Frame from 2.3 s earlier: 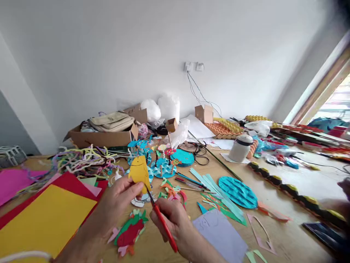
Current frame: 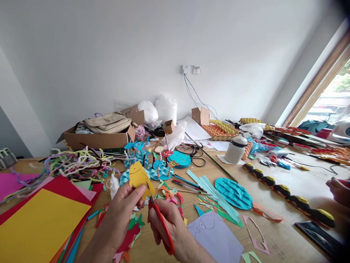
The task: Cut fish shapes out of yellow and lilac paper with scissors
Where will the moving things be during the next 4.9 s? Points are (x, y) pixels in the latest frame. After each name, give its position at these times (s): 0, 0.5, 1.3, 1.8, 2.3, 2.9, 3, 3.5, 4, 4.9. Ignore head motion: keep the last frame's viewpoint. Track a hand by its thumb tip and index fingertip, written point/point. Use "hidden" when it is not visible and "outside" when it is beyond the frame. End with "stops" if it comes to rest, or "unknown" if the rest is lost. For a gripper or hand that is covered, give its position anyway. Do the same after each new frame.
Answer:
red-handled scissors: (156, 209) (155, 208) (155, 211) (155, 212) (154, 214) (154, 215) (153, 216) (156, 211) (161, 211) (162, 212)
yellow paper fish: (140, 179) (139, 180) (138, 182) (138, 183) (138, 184) (136, 187) (135, 188) (143, 189) (152, 190) (154, 190)
left hand: (144, 185)/(141, 196) (144, 185)/(139, 197) (141, 183)/(137, 194) (140, 184)/(135, 197) (140, 182)/(140, 186) (138, 178)/(139, 175) (138, 177)/(137, 177) (142, 182)/(136, 187) (151, 186)/(148, 189) (155, 186)/(149, 191)
right hand: (148, 204)/(150, 225) (145, 207)/(151, 223) (146, 208)/(151, 224) (146, 209)/(153, 224) (145, 210)/(152, 224) (145, 213)/(154, 224) (145, 214)/(155, 225) (145, 205)/(152, 221) (153, 202)/(151, 221) (154, 203)/(149, 220)

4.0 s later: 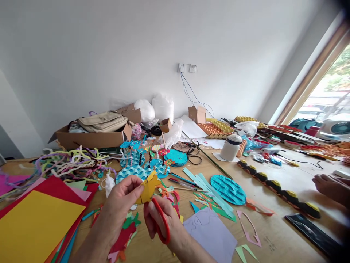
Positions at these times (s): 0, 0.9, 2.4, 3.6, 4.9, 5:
red-handled scissors: (157, 209) (157, 210) (155, 211) (158, 191) (155, 210) (155, 210)
yellow paper fish: (148, 188) (150, 189) (149, 190) (146, 212) (138, 187) (138, 187)
left hand: (146, 184)/(144, 187) (150, 184)/(145, 189) (149, 186)/(145, 191) (148, 204)/(151, 197) (145, 180)/(140, 180) (145, 181)/(140, 180)
right hand: (148, 201)/(146, 219) (150, 201)/(144, 218) (147, 202)/(148, 220) (154, 204)/(155, 197) (146, 204)/(151, 221) (146, 205)/(151, 220)

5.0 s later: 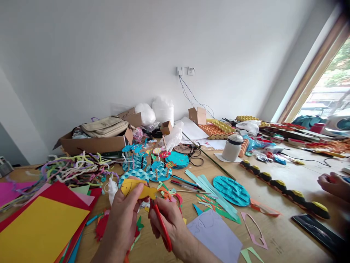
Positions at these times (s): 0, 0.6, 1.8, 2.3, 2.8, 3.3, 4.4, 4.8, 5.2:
red-handled scissors: (157, 213) (159, 213) (160, 214) (160, 215) (162, 217) (163, 220) stops
yellow paper fish: (139, 190) (141, 190) (142, 191) (142, 192) (141, 193) (141, 196) (140, 199) (142, 198) (143, 199)
left hand: (146, 183)/(141, 183) (149, 184)/(143, 184) (150, 185)/(144, 186) (149, 186)/(145, 188) (147, 187)/(145, 190) (148, 190)/(147, 196) (148, 195)/(150, 197) (152, 194)/(154, 192) (152, 194)/(154, 192)
right hand: (147, 207)/(153, 222) (148, 207)/(152, 220) (150, 208)/(154, 221) (152, 207)/(154, 222) (152, 212)/(159, 224) (154, 215)/(160, 228) (156, 223)/(170, 234) (158, 223)/(166, 234) (159, 222)/(167, 232)

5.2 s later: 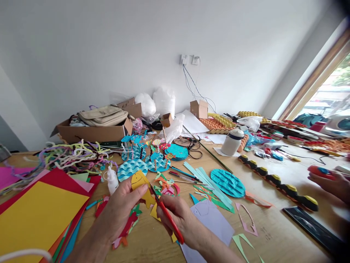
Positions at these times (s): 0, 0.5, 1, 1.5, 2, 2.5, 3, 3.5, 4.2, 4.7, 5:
left hand: (151, 183)/(154, 182) (151, 183)/(153, 182) (152, 184)/(153, 184) (150, 186)/(154, 183) (150, 184)/(152, 187) (152, 186)/(153, 186) (151, 187)/(152, 189) (149, 183)/(150, 187) (153, 186)/(154, 184) stops
right hand: (158, 210)/(165, 219) (158, 209)/(165, 219) (156, 208)/(166, 219) (157, 210)/(169, 219) (158, 209)/(170, 220) (155, 210)/(169, 222) (156, 210)/(170, 221) (158, 210)/(171, 220) (159, 209)/(172, 220) (159, 210)/(171, 220) (157, 210)/(168, 220)

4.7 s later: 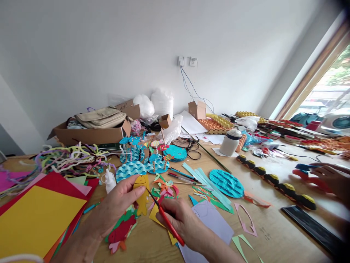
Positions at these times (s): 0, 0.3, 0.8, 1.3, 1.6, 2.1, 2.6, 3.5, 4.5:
red-handled scissors: (162, 213) (162, 212) (162, 212) (162, 213) (162, 212) (163, 207) (161, 204) stops
yellow paper fish: (142, 194) (141, 193) (141, 193) (141, 193) (141, 194) (147, 187) stops
left hand: (149, 186)/(151, 187) (148, 187)/(149, 186) (149, 186)/(151, 183) (149, 185)/(151, 183) (146, 185)/(146, 187) (152, 179)/(150, 177) (150, 177)/(147, 175) stops
right hand: (157, 212)/(170, 223) (156, 213)/(166, 223) (156, 213)/(167, 223) (156, 213)/(167, 222) (156, 213)/(167, 223) (150, 201)/(154, 214) (148, 202)/(152, 210) (149, 205)/(152, 214) (148, 203)/(153, 215)

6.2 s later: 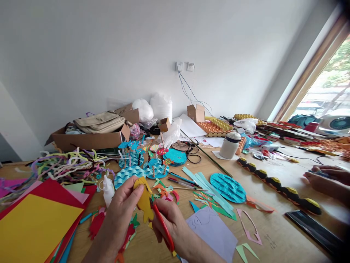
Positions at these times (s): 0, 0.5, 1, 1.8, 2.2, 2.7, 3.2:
left hand: (147, 184)/(146, 185) (149, 186)/(144, 193) (146, 185)/(145, 189) (145, 185)/(141, 194) (147, 184)/(146, 188) stops
right hand: (148, 211)/(152, 225) (151, 204)/(155, 224) (149, 206)/(157, 224) (148, 207)/(157, 225) (148, 209)/(157, 225) stops

